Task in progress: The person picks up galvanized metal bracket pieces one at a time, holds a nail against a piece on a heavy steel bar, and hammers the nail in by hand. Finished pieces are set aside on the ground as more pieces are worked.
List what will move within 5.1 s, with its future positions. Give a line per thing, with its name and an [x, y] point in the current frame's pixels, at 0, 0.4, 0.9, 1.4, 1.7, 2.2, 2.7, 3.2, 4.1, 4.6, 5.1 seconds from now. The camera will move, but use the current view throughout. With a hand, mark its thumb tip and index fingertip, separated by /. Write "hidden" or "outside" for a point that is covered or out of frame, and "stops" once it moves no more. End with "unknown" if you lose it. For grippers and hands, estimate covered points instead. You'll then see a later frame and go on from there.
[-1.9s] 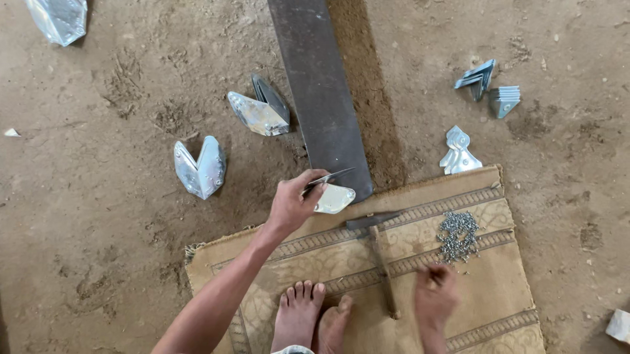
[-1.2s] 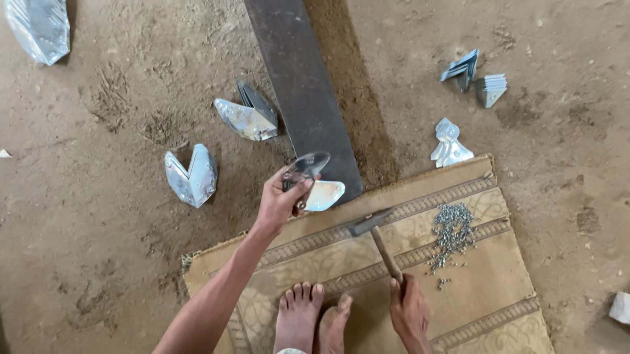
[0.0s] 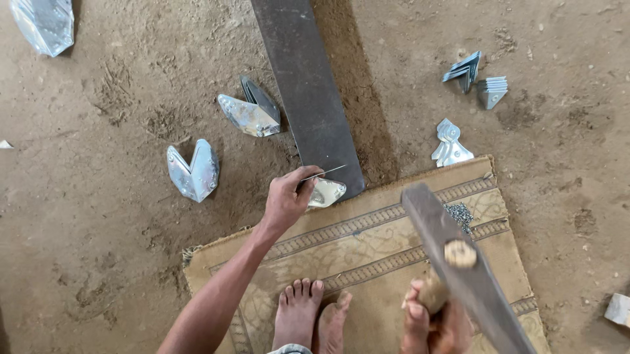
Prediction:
wooden-handled hammer: [451, 270] [371, 248] [392, 276] [392, 276] [392, 276] [392, 276] [392, 276] [396, 248] [421, 249] [416, 256] [372, 215]
galvanized corner bracket: [324, 187] [326, 186] [326, 189] [353, 313] [329, 293] [329, 175] [334, 171] [336, 173] stops
left hand: [315, 181]/[318, 171] [322, 210]/[307, 172] [318, 205]/[300, 162] [342, 332]/[345, 268] [321, 304]/[325, 248] [314, 189]/[306, 141] [320, 184]/[310, 137] [327, 190]/[320, 144] [330, 193]/[324, 145] stops
right hand: [420, 291]/[431, 280] [376, 278]/[381, 277] [419, 258]/[423, 255] [413, 240]/[415, 240] [417, 239]/[419, 238] [430, 266]/[434, 259] [358, 221]/[363, 216] [401, 307]/[405, 304] [407, 292]/[413, 286] [393, 279]/[394, 280] [378, 272]/[381, 274]

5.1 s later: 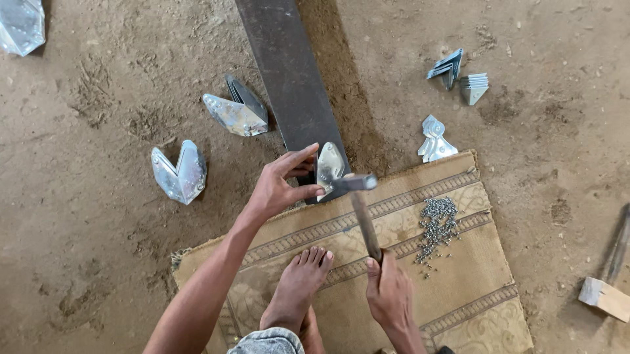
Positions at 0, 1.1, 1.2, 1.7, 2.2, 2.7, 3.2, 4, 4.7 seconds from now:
wooden-handled hammer: [361, 211] [371, 235] [371, 235] [371, 235] [371, 235] [371, 235] [401, 254] [361, 222] [349, 212]
galvanized corner bracket: [330, 169] [301, 198] [301, 192] [316, 184] [317, 184] [317, 179] [319, 179] [320, 178] [238, 156]
left hand: [323, 193]/[316, 145] [289, 196]/[282, 188] [293, 184]/[289, 182] [309, 175]/[305, 168] [311, 175]/[306, 169] [307, 171]/[303, 164] [313, 171]/[307, 165] [315, 173]/[307, 166] [241, 171]/[213, 129]
right hand: [368, 266]/[371, 269] [423, 253]/[423, 249] [420, 251]/[423, 246] [424, 251]/[433, 251] [426, 242]/[426, 242] [362, 241]/[373, 230] [394, 282]/[390, 270] [371, 259]/[380, 253] [324, 152]/[345, 114]

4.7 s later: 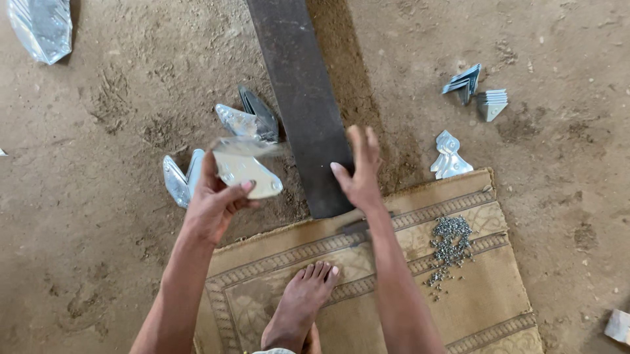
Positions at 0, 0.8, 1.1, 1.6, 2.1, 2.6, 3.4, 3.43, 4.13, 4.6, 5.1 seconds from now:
wooden-handled hammer: [356, 227] [415, 253] [368, 235] [371, 257] [384, 265] [384, 265] [389, 251] [378, 240] [425, 245] [380, 252] [367, 222]
galvanized corner bracket: [246, 167] [321, 190] [321, 191] [309, 194] [322, 194] [315, 181] [322, 192] [322, 192] [313, 178] stops
left hand: [248, 182]/[224, 140] [309, 180]/[306, 172] [310, 181]/[309, 173] [301, 184]/[298, 177] [313, 186]/[310, 179] [302, 177]/[300, 172] [313, 182]/[309, 174] [313, 182]/[310, 174] [305, 170]/[301, 162] stops
right hand: [334, 165]/[357, 127] [397, 299]/[398, 296] [371, 271]/[378, 268] [391, 286]/[392, 283] [442, 241]/[446, 240] [345, 212]/[347, 208] [387, 293]/[390, 288] [386, 291]/[389, 286] [412, 288]/[423, 280] [376, 277]/[385, 268] [378, 257]/[385, 253]

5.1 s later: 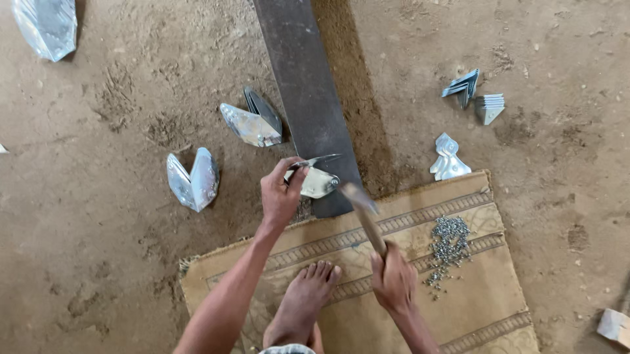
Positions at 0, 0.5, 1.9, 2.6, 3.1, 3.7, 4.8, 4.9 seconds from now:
wooden-handled hammer: [368, 221] [385, 262] [387, 269] stops
galvanized corner bracket: [315, 178] [270, 139] hidden hidden hidden hidden hidden hidden
galvanized corner bracket: hidden hidden hidden [247, 175] [256, 200] [319, 235] [318, 184] [321, 191]
galvanized corner bracket: hidden hidden hidden [245, 180] [257, 204] [311, 232] [288, 238] [288, 238]
left hand: [306, 169]/[302, 161] [282, 163]/[279, 131] [215, 142]/[171, 121] [236, 175]/[231, 164] [241, 206]/[239, 193] [324, 279]/[322, 213] [303, 187]/[304, 176] [307, 190]/[306, 176]
right hand: [379, 257]/[385, 252] [390, 282]/[398, 272] [454, 245]/[466, 247] [435, 276]/[440, 275] [397, 278]/[398, 270] [314, 258]/[317, 234] [348, 213]/[351, 203] [360, 237]/[368, 224]

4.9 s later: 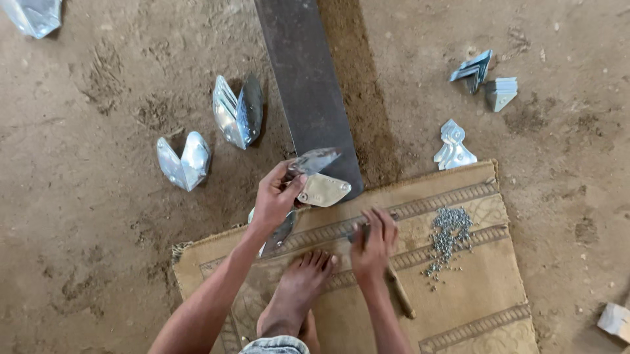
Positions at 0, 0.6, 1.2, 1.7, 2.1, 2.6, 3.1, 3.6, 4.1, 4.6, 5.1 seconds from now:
wooden-handled hammer: [392, 277] [434, 293] [375, 222] [363, 217] [373, 247] [373, 247] [373, 247] [373, 247] [373, 247] [377, 247] [370, 224]
galvanized corner bracket: [319, 179] [321, 185] [322, 184] [315, 179] [316, 180] [338, 178] [337, 175] [336, 173] [335, 172] [334, 172] [340, 174]
left hand: [304, 178]/[303, 164] [306, 177]/[309, 163] [307, 176]/[311, 164] [302, 172]/[302, 158] [311, 215]/[293, 182] [332, 214]/[328, 161] [326, 203]/[319, 147] [323, 198]/[312, 142] [320, 191]/[308, 137] [319, 192]/[311, 137] [328, 204]/[327, 148]
right hand: [359, 227]/[366, 214] [402, 297]/[399, 283] [377, 267]/[385, 264] [364, 252]/[374, 245] [430, 251]/[432, 246] [437, 242]/[443, 244] [455, 262]/[457, 267] [439, 273]/[444, 273] [352, 227]/[351, 221] [384, 276]/[396, 273] [382, 281]/[384, 281]

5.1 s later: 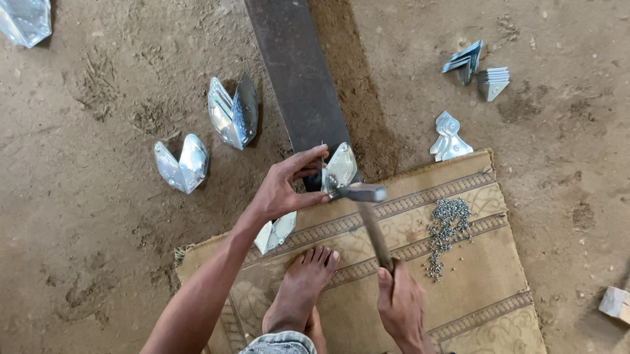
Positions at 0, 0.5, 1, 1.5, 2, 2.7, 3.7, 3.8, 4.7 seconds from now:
wooden-handled hammer: [370, 218] [390, 230] [381, 228] [373, 236] [373, 236] [394, 240] [398, 230] [376, 235] [369, 214]
galvanized corner bracket: [338, 170] [338, 170] [338, 171] [313, 192] [293, 152] [322, 168] [314, 163] [294, 163] [268, 190]
galvanized corner bracket: [276, 231] [276, 231] [276, 231] [276, 231] [276, 231] [276, 231] [276, 231] [276, 231] [268, 196]
left hand: [327, 200]/[323, 145] [328, 201]/[328, 148] [329, 203]/[326, 150] [304, 194]/[297, 188] [279, 150]/[283, 150] [316, 158]/[312, 152] [297, 155]/[298, 156] [268, 160]/[273, 171] [251, 187]/[259, 182]
right hand: [385, 275]/[386, 275] [400, 278]/[407, 267] [377, 261]/[385, 254] [427, 231]/[428, 229] [353, 206]/[353, 204] [398, 300]/[396, 293] [388, 262]/[389, 261] [386, 272]/[389, 270] [359, 227]/[363, 224]

